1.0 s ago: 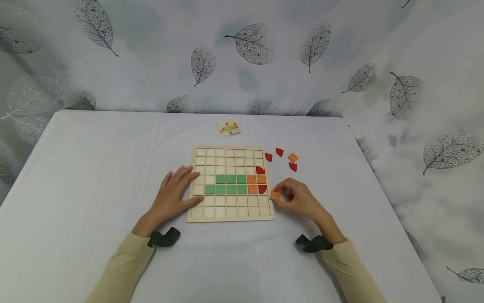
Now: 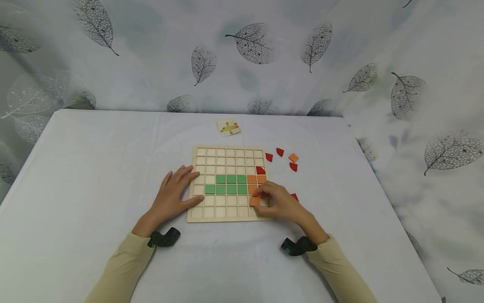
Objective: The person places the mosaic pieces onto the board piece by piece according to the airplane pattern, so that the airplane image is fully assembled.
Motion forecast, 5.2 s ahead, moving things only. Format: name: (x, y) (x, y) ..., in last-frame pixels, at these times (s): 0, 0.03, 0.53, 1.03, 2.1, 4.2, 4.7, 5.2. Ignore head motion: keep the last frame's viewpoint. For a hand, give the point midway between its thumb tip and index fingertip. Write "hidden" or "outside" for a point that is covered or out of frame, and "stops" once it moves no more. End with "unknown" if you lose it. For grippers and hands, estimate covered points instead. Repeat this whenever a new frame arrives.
orange square tile: (255, 201) (254, 201) (243, 201) (233, 200) stops
right hand: (257, 204) (256, 204) (245, 204) (234, 202) (239, 201) (283, 166) (291, 160) (294, 157)

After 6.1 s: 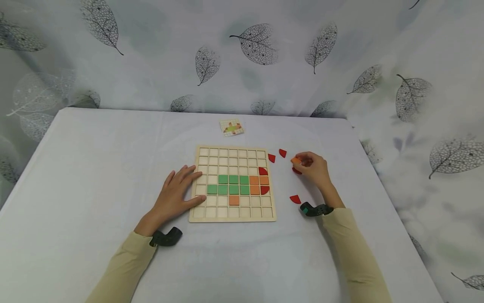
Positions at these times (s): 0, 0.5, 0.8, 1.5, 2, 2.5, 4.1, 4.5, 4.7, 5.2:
orange square tile: (296, 161) (294, 164) (291, 165) (276, 167) (264, 170) (256, 170) (234, 171) stops
right hand: (298, 160) (295, 164) (293, 164) (277, 168) (266, 171) (256, 172) (236, 173) (236, 173) (236, 173) (245, 169)

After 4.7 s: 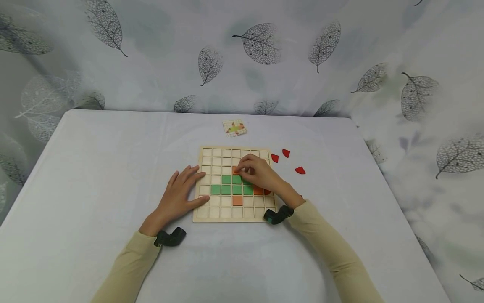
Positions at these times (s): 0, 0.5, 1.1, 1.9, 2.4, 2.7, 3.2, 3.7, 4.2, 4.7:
red quarter-circle tile: (275, 157) (275, 157) (276, 158) (276, 158) (276, 161) (276, 161) (280, 166) (280, 170) (278, 169) (266, 170)
right hand: (239, 173) (248, 169) (261, 165) (276, 160) (276, 162) (278, 162) (281, 168) (281, 172) (277, 171) (266, 170)

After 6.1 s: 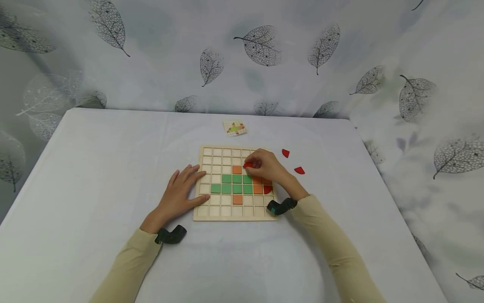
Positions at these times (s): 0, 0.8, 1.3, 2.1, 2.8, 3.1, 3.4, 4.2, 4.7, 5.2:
red quarter-circle tile: (248, 165) (239, 160) stops
right hand: (247, 167) (239, 162) (239, 163) (240, 164) (244, 163) (252, 160) (258, 159) (278, 155) (287, 155) (286, 154)

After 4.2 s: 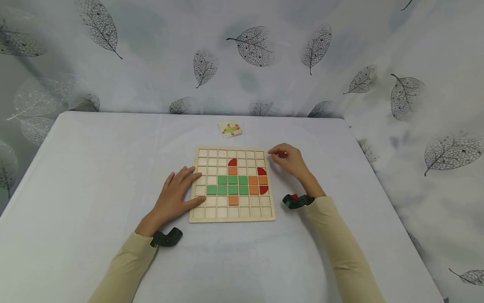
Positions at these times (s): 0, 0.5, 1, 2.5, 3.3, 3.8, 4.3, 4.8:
red quarter-circle tile: (281, 154) (281, 152) (280, 153) (274, 165) (266, 178) (259, 185) (252, 194) (243, 204)
right hand: (273, 155) (281, 154) (281, 154) (276, 166) (267, 179) (260, 187) (252, 197) (244, 206)

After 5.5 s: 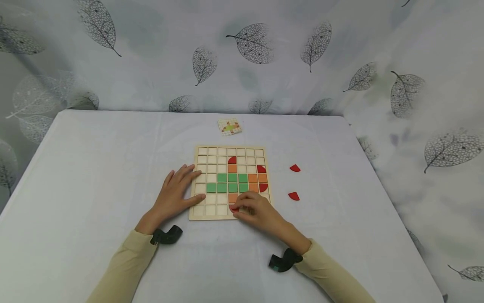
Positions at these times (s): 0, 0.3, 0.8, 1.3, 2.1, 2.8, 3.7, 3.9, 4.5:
red quarter-circle tile: (293, 196) (293, 196) (293, 196) (293, 196) (293, 196) (293, 196) (290, 194) (287, 193) (276, 192)
right hand: (235, 213) (235, 213) (242, 210) (258, 205) (284, 198) (294, 198) (290, 196) (287, 196) (275, 193)

